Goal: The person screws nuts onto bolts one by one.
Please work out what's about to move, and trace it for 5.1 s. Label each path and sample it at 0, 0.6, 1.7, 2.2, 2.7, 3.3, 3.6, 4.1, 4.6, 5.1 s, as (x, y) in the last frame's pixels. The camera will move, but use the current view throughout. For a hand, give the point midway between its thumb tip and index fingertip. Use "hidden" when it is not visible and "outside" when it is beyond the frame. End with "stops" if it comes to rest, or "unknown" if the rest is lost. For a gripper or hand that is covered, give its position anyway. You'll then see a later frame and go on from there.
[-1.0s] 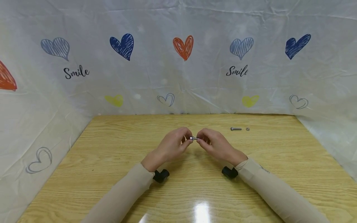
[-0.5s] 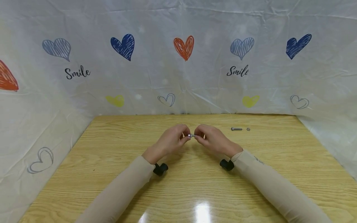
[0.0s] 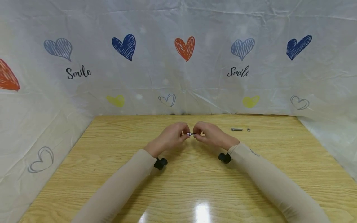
left hand: (178, 135) (176, 133) (174, 136) (174, 136) (173, 135) (174, 136) (176, 137) (182, 139) (188, 141) (195, 144)
right hand: (183, 135) (181, 133) (180, 135) (180, 135) (180, 134) (183, 133) (186, 135) (191, 138) (198, 141) (204, 145)

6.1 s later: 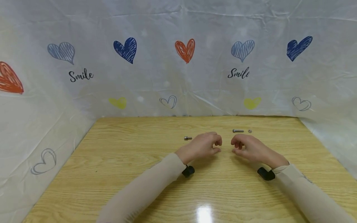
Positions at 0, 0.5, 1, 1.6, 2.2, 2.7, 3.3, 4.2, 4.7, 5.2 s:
left hand: (208, 147) (214, 147) (218, 144) (222, 140) (223, 135) stops
right hand: (220, 147) (226, 146) (230, 143) (234, 137) (236, 134) (235, 131) stops

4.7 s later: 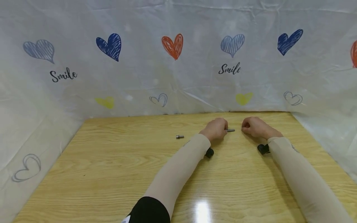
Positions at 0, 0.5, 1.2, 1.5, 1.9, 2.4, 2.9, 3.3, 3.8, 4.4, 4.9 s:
long silver bolt: (230, 130) (231, 131) (231, 132) (231, 132) (229, 133) (222, 136) (213, 138) (207, 137) (201, 138) (197, 139) (194, 140)
small silver hex nut: (243, 129) (243, 129) (242, 128) (241, 127) (241, 128) (236, 132) (228, 135) (222, 136) (214, 139) (205, 139) (201, 140)
left hand: (215, 131) (216, 131) (216, 131) (215, 131) (213, 133) (208, 136) (199, 138) (193, 138) (187, 139) (182, 139) (179, 140)
right hand: (230, 128) (230, 128) (229, 126) (228, 126) (228, 128) (224, 132) (216, 135) (210, 136) (202, 139) (194, 140) (189, 141)

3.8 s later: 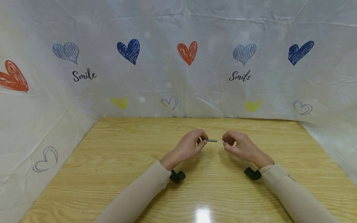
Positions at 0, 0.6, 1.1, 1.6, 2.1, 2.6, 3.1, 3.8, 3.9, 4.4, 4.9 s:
long silver bolt: (211, 140) (207, 141) (204, 142) (202, 142) (200, 142) (199, 144) (198, 144) stops
small silver hex nut: (224, 142) (215, 142) (211, 142) (209, 142) (207, 143) stops
left hand: (196, 140) (192, 141) (189, 141) (187, 142) (186, 142) (185, 143) (184, 142) stops
right hand: (212, 142) (203, 142) (199, 143) (198, 143) (194, 143) stops

